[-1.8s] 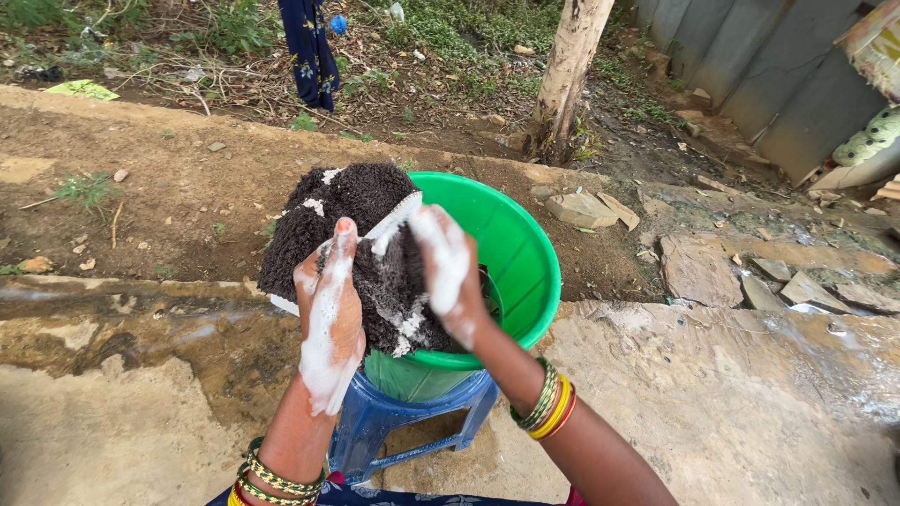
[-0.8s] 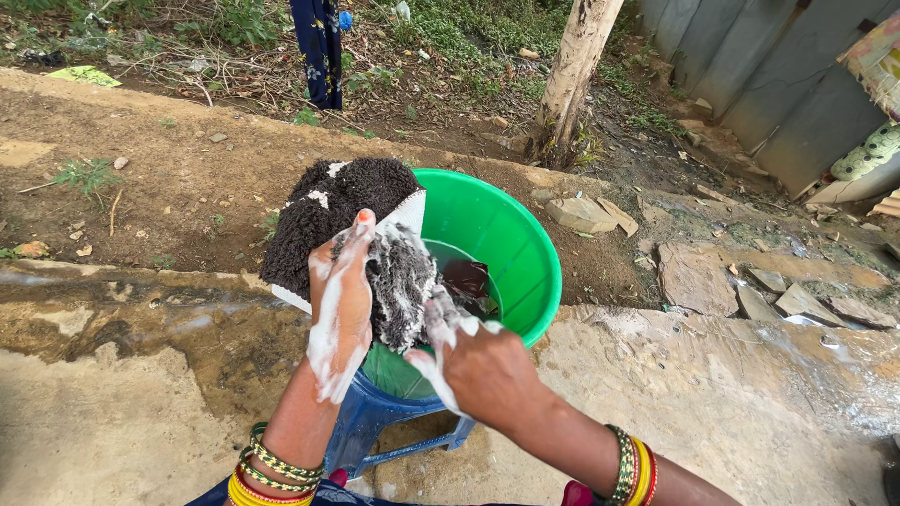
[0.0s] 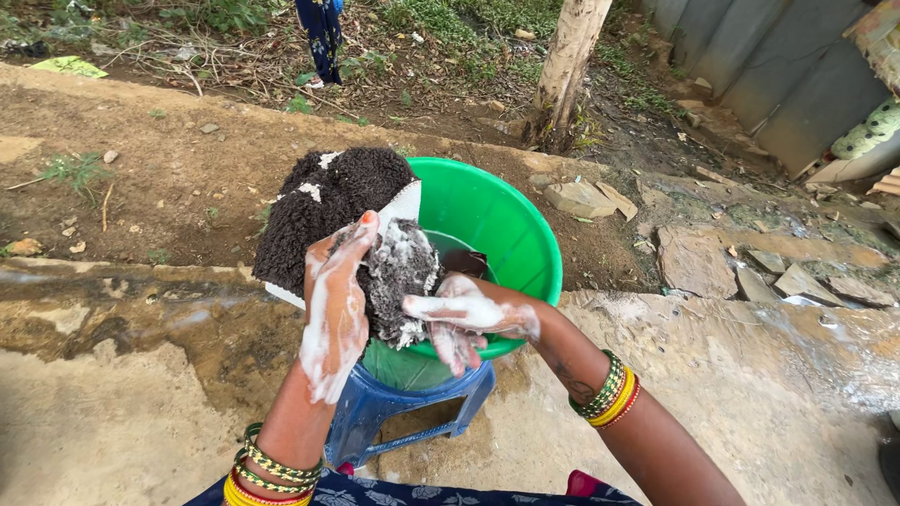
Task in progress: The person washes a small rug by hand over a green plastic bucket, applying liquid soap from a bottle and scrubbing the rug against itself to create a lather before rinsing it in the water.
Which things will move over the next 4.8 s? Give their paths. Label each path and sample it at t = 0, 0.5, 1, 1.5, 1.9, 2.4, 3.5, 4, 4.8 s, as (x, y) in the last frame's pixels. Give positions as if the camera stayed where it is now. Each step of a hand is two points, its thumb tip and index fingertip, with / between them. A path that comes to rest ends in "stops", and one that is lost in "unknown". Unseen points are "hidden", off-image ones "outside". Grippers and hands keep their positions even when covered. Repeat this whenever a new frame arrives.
left hand: (368, 231)/(377, 225) (379, 240)/(390, 229) (378, 223)/(390, 214) (448, 289)/(418, 207) (415, 240)/(408, 249) (461, 293)/(430, 213) (428, 246)/(416, 242) (433, 248)/(415, 253) (457, 274)/(436, 223)
right hand: (400, 312)/(435, 363) (392, 293)/(417, 345) (402, 336)/(421, 233) (436, 252)/(442, 242) (451, 245)/(430, 254) (464, 252)/(453, 228) (450, 246)/(444, 256) (466, 241)/(449, 228) (448, 230)/(424, 242)

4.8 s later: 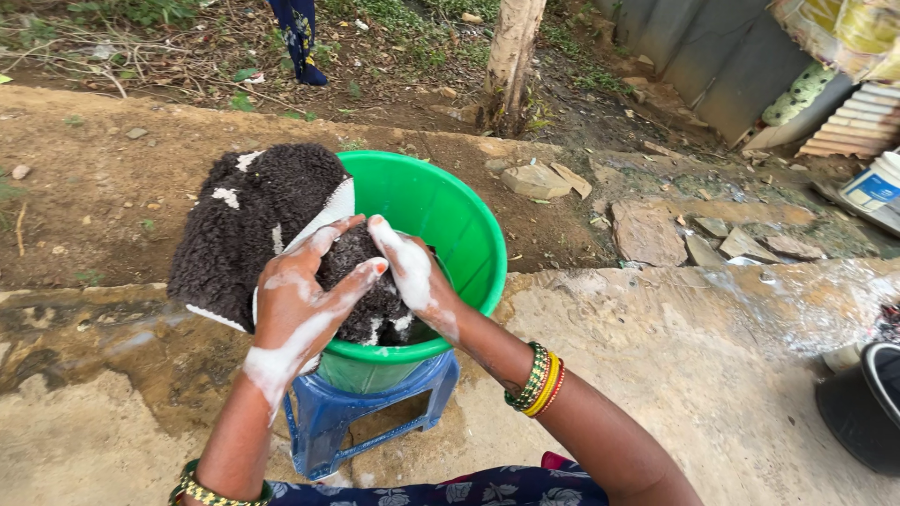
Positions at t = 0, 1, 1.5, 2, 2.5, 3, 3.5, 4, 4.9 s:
left hand: (383, 268)/(358, 217) (374, 261)/(353, 220) (372, 261)/(353, 219) (343, 244)/(336, 236) (331, 233)/(324, 234) (346, 240)/(332, 235) (383, 280)/(344, 221) (380, 277)/(357, 216) (309, 228)/(305, 219)
right hand: (378, 223)/(358, 236) (365, 222)/(347, 238) (365, 222)/(347, 235) (350, 241)/(334, 233) (342, 245)/(347, 233) (354, 257)/(340, 235) (367, 227)/(359, 220) (374, 219)/(357, 221) (324, 301)/(328, 219)

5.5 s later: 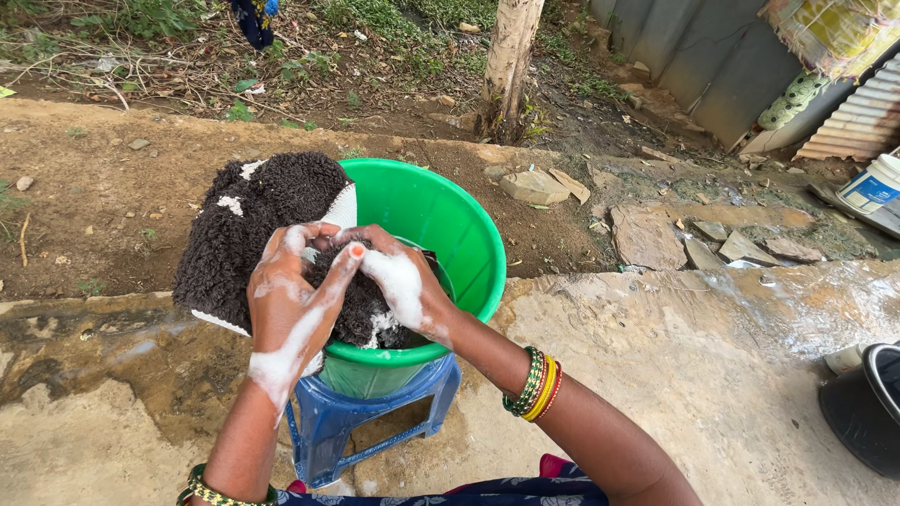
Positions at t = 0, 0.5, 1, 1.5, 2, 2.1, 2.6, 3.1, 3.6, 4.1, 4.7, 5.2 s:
left hand: (358, 248)/(332, 237) (367, 267)/(330, 239) (322, 233)/(328, 279) (378, 269)/(333, 254) (349, 242)/(335, 274) (343, 238)/(338, 274) (375, 270)/(343, 244) (343, 240)/(343, 277) (362, 257)/(335, 241) (339, 266)/(255, 166) (432, 328)/(350, 187) (417, 302)/(322, 179)
right hand: (354, 250)/(347, 244) (391, 219)/(389, 200) (341, 277)/(349, 209) (381, 220)/(367, 229) (363, 246)/(372, 208) (362, 248)/(370, 215) (391, 227)/(381, 239) (353, 250)/(357, 229) (374, 229)/(364, 225) (383, 224)/(376, 220) (380, 222)/(355, 219) (377, 221)/(376, 213)

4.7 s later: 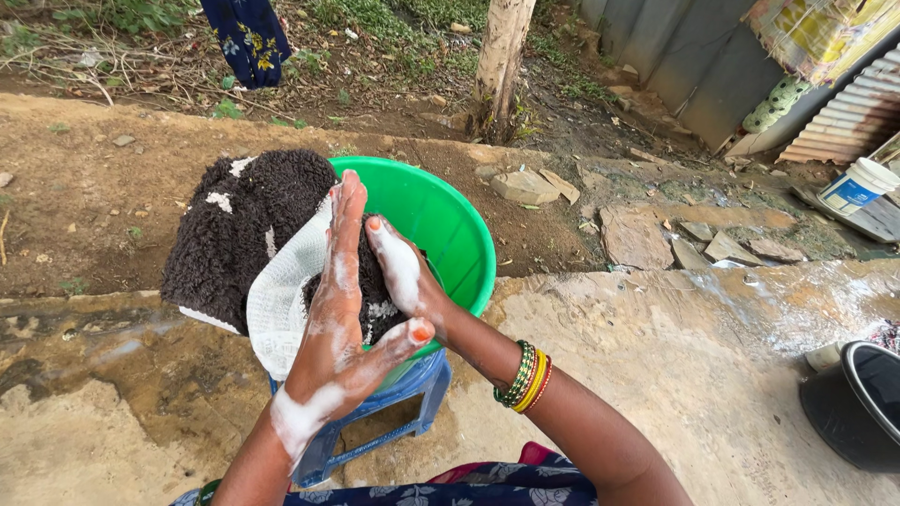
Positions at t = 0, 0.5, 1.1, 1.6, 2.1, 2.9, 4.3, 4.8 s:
dark brown shaggy rug with white backing: (284, 253) (281, 245) (278, 240) (280, 244) (290, 249) (271, 249) (255, 240) (265, 252)
left hand: (431, 329)/(349, 185) (415, 302)/(321, 176) (443, 326)/(355, 176) (434, 341)/(371, 187) (412, 285)/(358, 219) (200, 231)/(232, 214) (202, 226)/(220, 208) (204, 238)/(235, 210)
right hand: (377, 220)/(352, 217) (374, 219)/(372, 212) (368, 219)/(356, 203) (371, 257)/(365, 222) (402, 220)/(378, 217) (258, 277)/(276, 243) (235, 341)/(246, 230) (174, 186)/(166, 174)

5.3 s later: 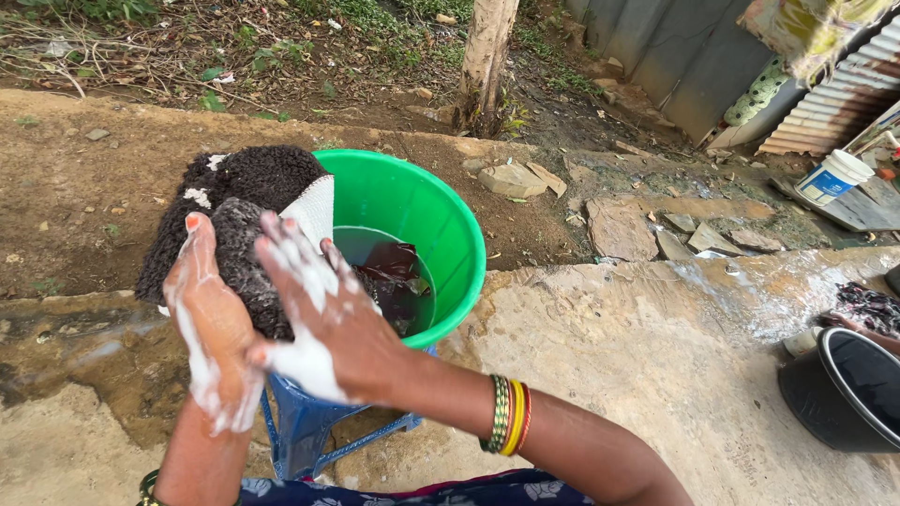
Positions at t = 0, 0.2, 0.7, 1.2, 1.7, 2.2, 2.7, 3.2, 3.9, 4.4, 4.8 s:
dark brown shaggy rug with white backing: (246, 239) (248, 234) (258, 250) (255, 243) (249, 249) (249, 243) (259, 252) (273, 250) (284, 254) stops
left hand: (193, 234)/(206, 214) (188, 263)/(202, 221) (228, 241)/(252, 229) (213, 278)/(232, 213) (228, 238)/(243, 220) (239, 252)/(264, 229) (276, 239)/(277, 243) (381, 283)/(341, 217) (331, 246)/(333, 244) (344, 250)/(342, 246) (352, 256)/(332, 252)
right hand: (238, 352)/(254, 236) (213, 385)/(209, 259) (213, 209)/(192, 220) (194, 321)/(212, 223) (261, 247)/(256, 221) (234, 292)/(241, 211) (298, 289)/(302, 226) (349, 262)/(349, 257) (361, 277)/(361, 246) (368, 274)/(357, 253) (379, 245)/(386, 253)

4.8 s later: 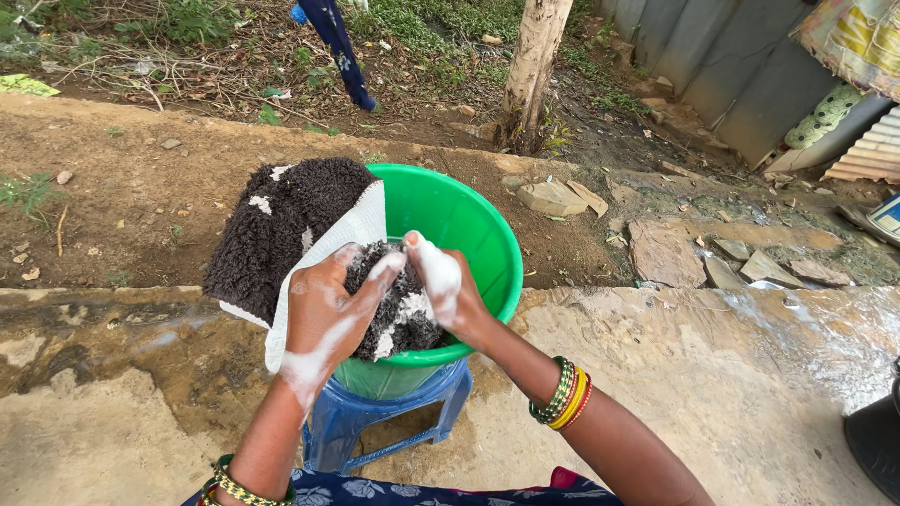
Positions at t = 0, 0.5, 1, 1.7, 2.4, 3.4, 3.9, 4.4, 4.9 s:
left hand: (387, 261)/(368, 257) (304, 233)/(309, 226) (372, 264)/(361, 239) (296, 237)/(311, 209) (319, 250)/(322, 237) (358, 256)/(345, 231) (369, 263)/(364, 213) (387, 269)/(381, 241) (364, 249)/(373, 238)
right hand: (412, 252)/(418, 261) (421, 280)/(411, 262) (438, 287)/(425, 255) (268, 294)/(269, 219) (410, 313)/(411, 313) (357, 303)/(374, 259) (396, 255)/(408, 231) (425, 246)/(421, 257) (394, 277)/(406, 239)

